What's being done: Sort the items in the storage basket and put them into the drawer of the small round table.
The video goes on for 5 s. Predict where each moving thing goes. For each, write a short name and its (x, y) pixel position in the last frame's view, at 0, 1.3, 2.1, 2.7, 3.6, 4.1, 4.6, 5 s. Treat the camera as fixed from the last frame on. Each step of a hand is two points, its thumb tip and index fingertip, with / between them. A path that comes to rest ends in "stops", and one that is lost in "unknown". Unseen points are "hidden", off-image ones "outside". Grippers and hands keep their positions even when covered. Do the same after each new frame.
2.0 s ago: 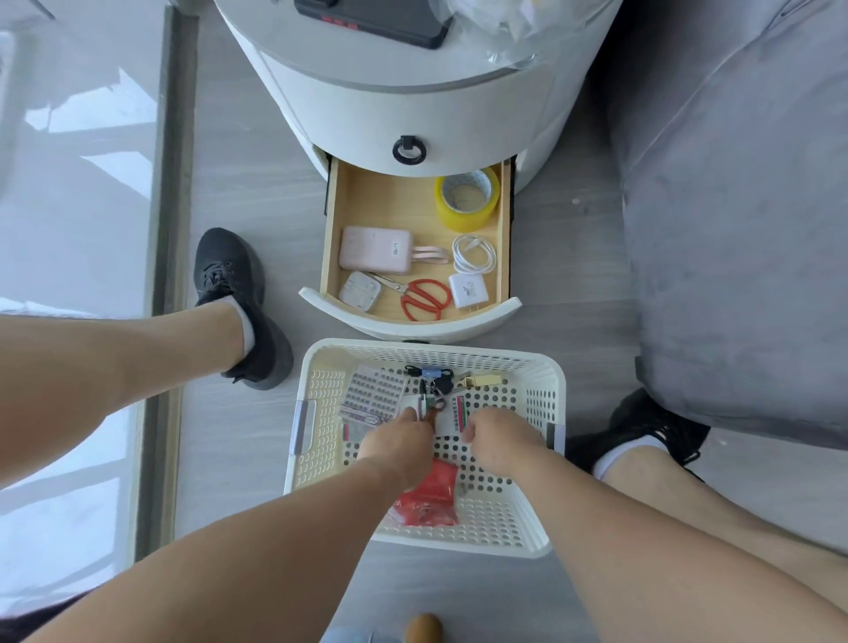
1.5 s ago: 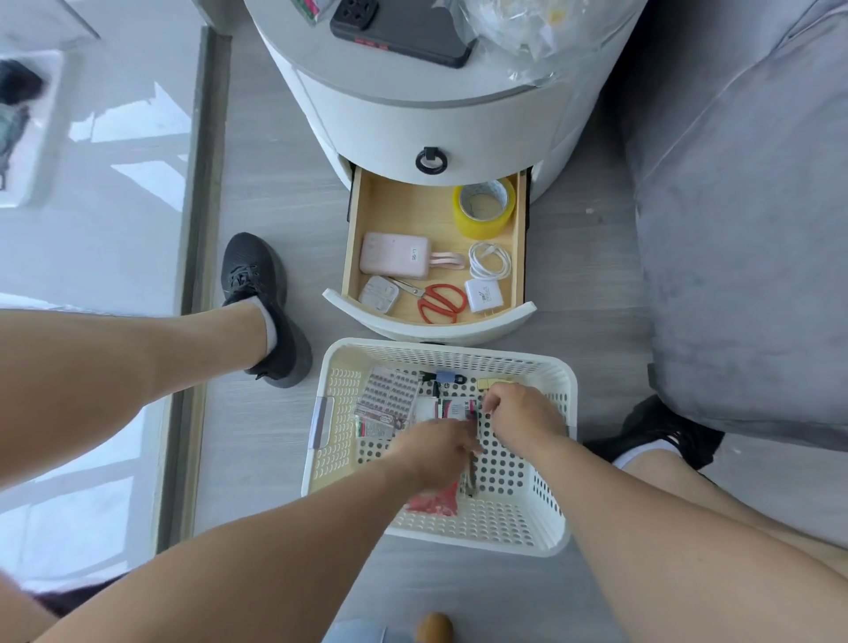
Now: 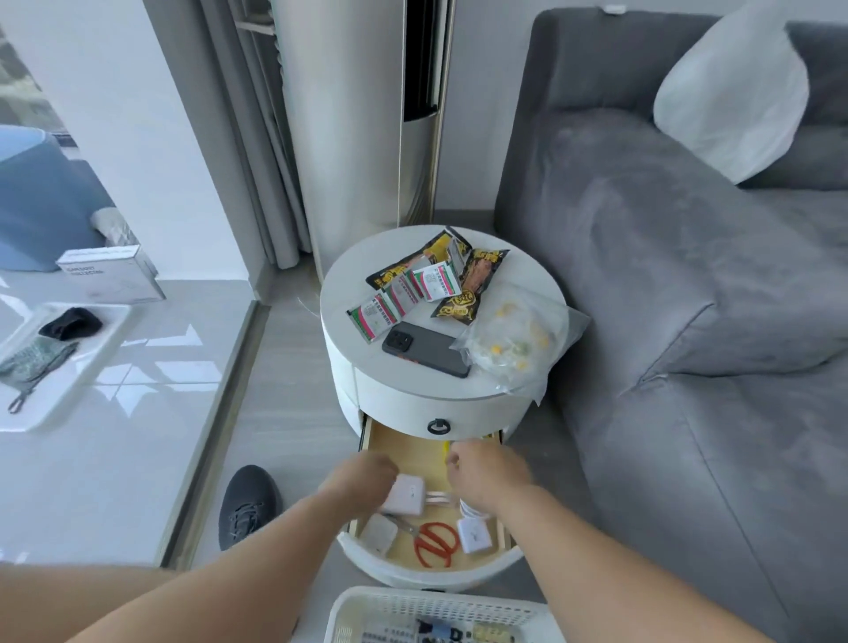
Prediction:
wooden drawer with curved white front: (431, 510) (431, 510) (431, 510) (431, 510) (434, 448) (437, 452) hidden hidden
dark smartphone: (427, 350) (390, 465) (393, 443) (402, 451) hidden hidden hidden hidden
left hand: (380, 478)/(392, 479) (340, 498)/(343, 494) (348, 529)/(348, 509) (349, 522)/(350, 517) (339, 414)/(363, 443) (374, 409)/(388, 416) (442, 423)/(443, 424) (394, 464)/(398, 467)
right hand: (462, 465)/(458, 474) (399, 485)/(407, 464) (421, 463)/(400, 425) (425, 495)/(417, 479) (544, 436)/(518, 453) (515, 404)/(500, 409) (455, 417)/(449, 382) (465, 415)/(448, 384)

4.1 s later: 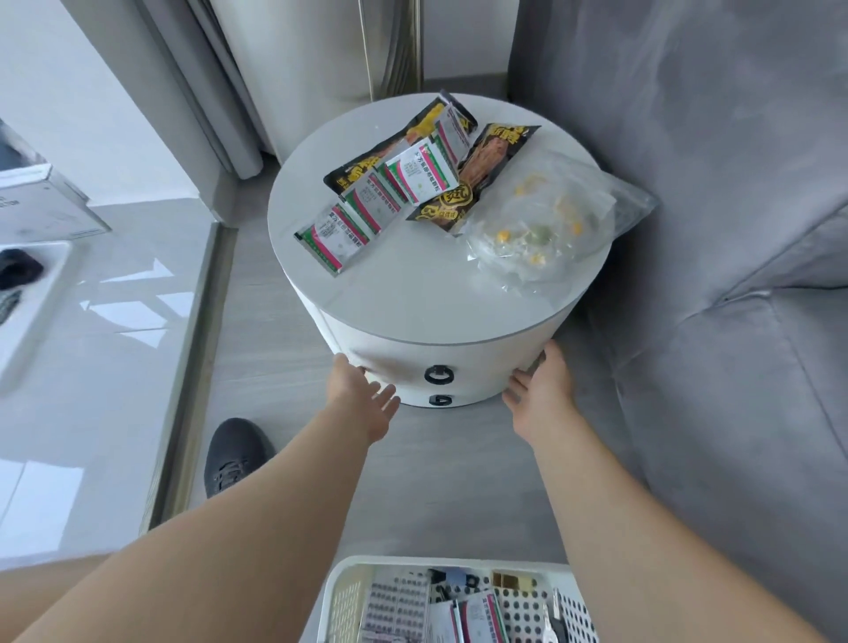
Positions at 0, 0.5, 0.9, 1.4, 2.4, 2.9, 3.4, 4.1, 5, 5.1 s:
white perforated plastic basket: (450, 607) (450, 607) (450, 607) (450, 607) outside outside stops
wooden drawer with curved white front and ring pull: (440, 362) (430, 356) (435, 377) (438, 412) (443, 427) stops
red face mask in clear wrapper: outside outside outside outside outside outside (489, 641) (385, 616) outside outside
clear box of false eyelashes: (396, 603) (396, 603) (396, 603) (396, 603) (396, 603) (396, 603) (396, 603) (396, 603) outside outside
left hand: (355, 358)/(377, 361) (442, 373)/(444, 373) (376, 439)/(384, 440) (433, 427)/(399, 469) (316, 566)/(327, 589) (339, 595)/(352, 598) (415, 632)/(421, 638) (355, 594)/(352, 603) outside outside/(445, 614)
right hand: (538, 338)/(518, 344) (456, 374)/(446, 322) (468, 371)/(446, 324) (447, 390)/(446, 336) outside outside (512, 638)/(493, 567) (441, 589)/(438, 588) (515, 617)/(505, 582) (512, 631)/(505, 607)

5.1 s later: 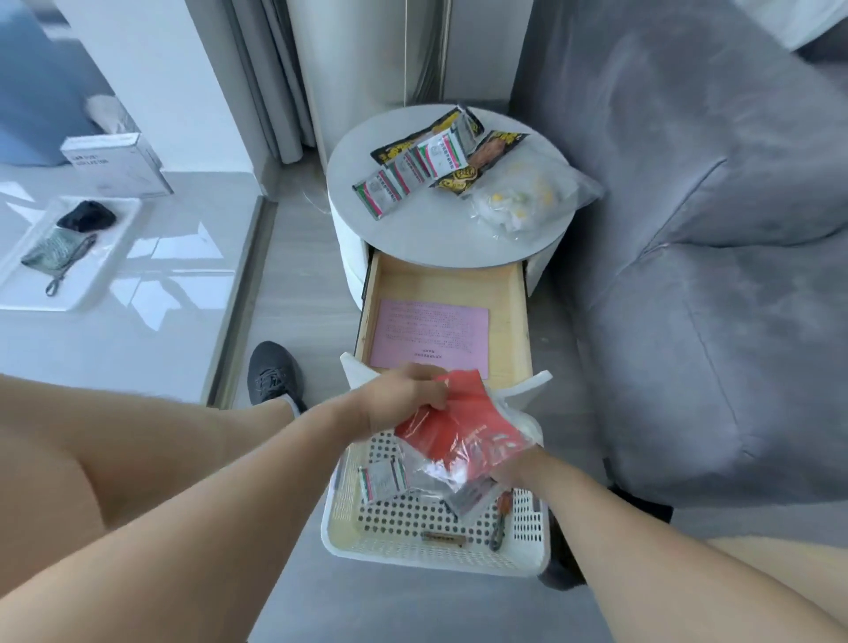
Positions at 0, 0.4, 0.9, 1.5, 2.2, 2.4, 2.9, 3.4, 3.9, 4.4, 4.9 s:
red face mask in clear wrapper: (457, 427) (403, 324) (404, 307) (404, 314) (410, 325) stops
clear box of false eyelashes: (474, 495) (540, 363) (484, 336) (475, 352) (478, 357) (486, 358) stops
black pen: hidden (447, 497) (447, 497) (447, 497) (447, 497) (447, 497) (447, 497) (441, 490) (458, 489) (390, 459) (404, 475)
small black cable with blue band: (453, 442) (453, 442) (453, 442) (453, 442) (453, 442) (453, 442) (453, 442) hidden hidden hidden (462, 464)
strip of white, green and pink sachets: (394, 479) (394, 479) (394, 479) (394, 479) (394, 479) (394, 479) (394, 479) (423, 444) (421, 476) (419, 509) (419, 509)
left hand: (444, 404)/(447, 406) (387, 332)/(367, 293) (423, 367)/(426, 337) (421, 368)/(427, 350) (427, 368)/(420, 348) (440, 324)/(445, 323) (415, 496)/(413, 504) (414, 480)/(431, 474) (456, 493)/(450, 490) (395, 457)/(395, 457) (415, 477)/(420, 498)
right hand: (486, 459)/(482, 453) (552, 356)/(534, 358) (508, 340)/(510, 325) (486, 358)/(470, 333) (489, 363)/(485, 353) (516, 327)/(508, 333) (473, 512)/(481, 518) (445, 498)/(453, 499) (452, 493)/(453, 500) (442, 454)/(441, 460) (467, 479)/(475, 475)

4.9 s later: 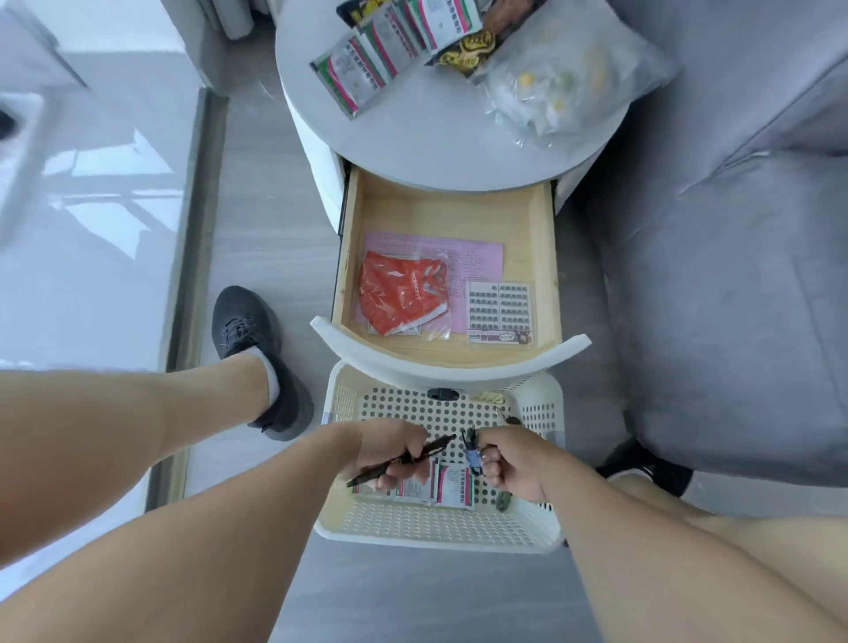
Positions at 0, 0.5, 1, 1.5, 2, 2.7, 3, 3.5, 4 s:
black pen: (400, 461) (435, 269) (461, 296) (461, 308) (469, 292) stops
small black cable with blue band: (472, 452) (566, 413) (504, 313) (495, 352) (501, 351) (508, 350) stops
keys with brown strap keychain: (505, 496) (505, 496) (505, 496) (505, 496) (505, 496) (505, 496) (505, 496) (505, 496) (496, 441)
small pale yellow clip: (492, 398) (492, 398) (492, 398) (492, 398) (492, 398) (492, 398) (475, 437) (482, 437) (478, 479)
left hand: (413, 458)/(420, 484) (443, 255)/(453, 263) (467, 272)/(449, 291) (442, 283)/(442, 297) (520, 357)/(520, 385) (393, 469)/(401, 462) (401, 494)/(413, 451) (404, 465)/(403, 466) (416, 454)/(415, 459)
right hand: (474, 448)/(483, 445) (543, 394)/(547, 400) (534, 300)/(532, 324) (503, 330)/(501, 334) (627, 334)/(601, 352) (500, 422)/(489, 384) (489, 438)/(486, 428) (485, 443)/(491, 455) (487, 496)/(498, 479)

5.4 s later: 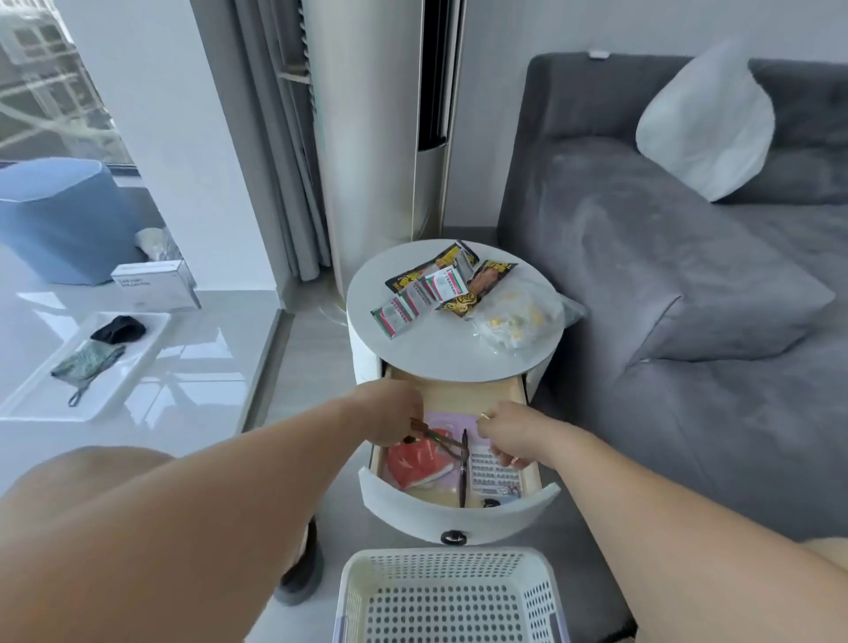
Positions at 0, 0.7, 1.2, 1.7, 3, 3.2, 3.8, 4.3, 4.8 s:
keys with brown strap keychain: (432, 436) (426, 472) (424, 488) (426, 488) hidden hidden (398, 477) stops
small pale yellow clip: (485, 418) (450, 472) (451, 475) (444, 489) (438, 492) (434, 494) (441, 496) stops
left hand: (403, 423)/(416, 423) (398, 472)/(409, 480) (398, 485)/(401, 490) (401, 487)/(400, 486) (407, 489)/(404, 493) (406, 490)/(405, 492) (438, 383)/(444, 394) (432, 432)/(426, 455) (430, 506)/(422, 511)
right hand: (491, 429)/(485, 439) (452, 488)/(448, 488) (456, 471)/(450, 487) (448, 506)/(447, 506) (448, 490)/(433, 491) (442, 500)/(428, 489) (492, 366)/(479, 366) (540, 485)/(529, 482) (544, 512)/(528, 487)

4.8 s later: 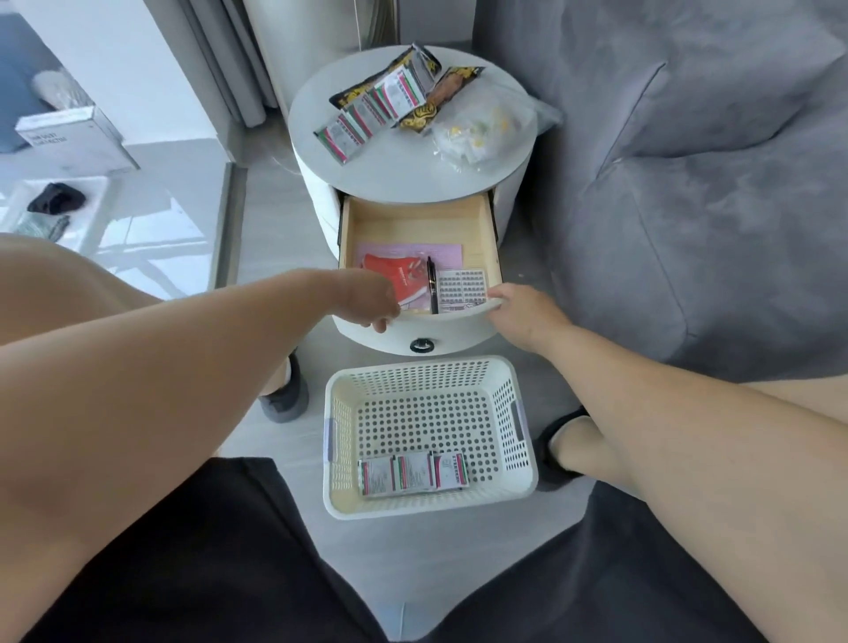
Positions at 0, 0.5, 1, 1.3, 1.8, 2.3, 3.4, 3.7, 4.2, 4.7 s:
strip of white, green and pink sachets: (413, 472) (413, 472) (402, 479) (404, 395) (466, 135) (446, 107) (455, 101) (432, 126) (426, 97) (497, 221)
left hand: (390, 314)/(384, 321) (403, 303)/(390, 316) (398, 315)/(392, 326) (427, 266)/(432, 278) (449, 91)/(459, 60) (434, 68)/(433, 98) (437, 109)/(454, 99) (446, 79)/(460, 82) (426, 32)/(427, 66) (398, 153)/(406, 166)
right hand: (500, 310)/(488, 293) (441, 457)/(436, 464) (413, 470)/(410, 470) (403, 376)/(409, 377) (454, 73)/(450, 81) (461, 74)/(455, 50) (461, 45)/(461, 57) (474, 41)/(479, 67) (440, 42)/(438, 41) (495, 207)/(490, 211)

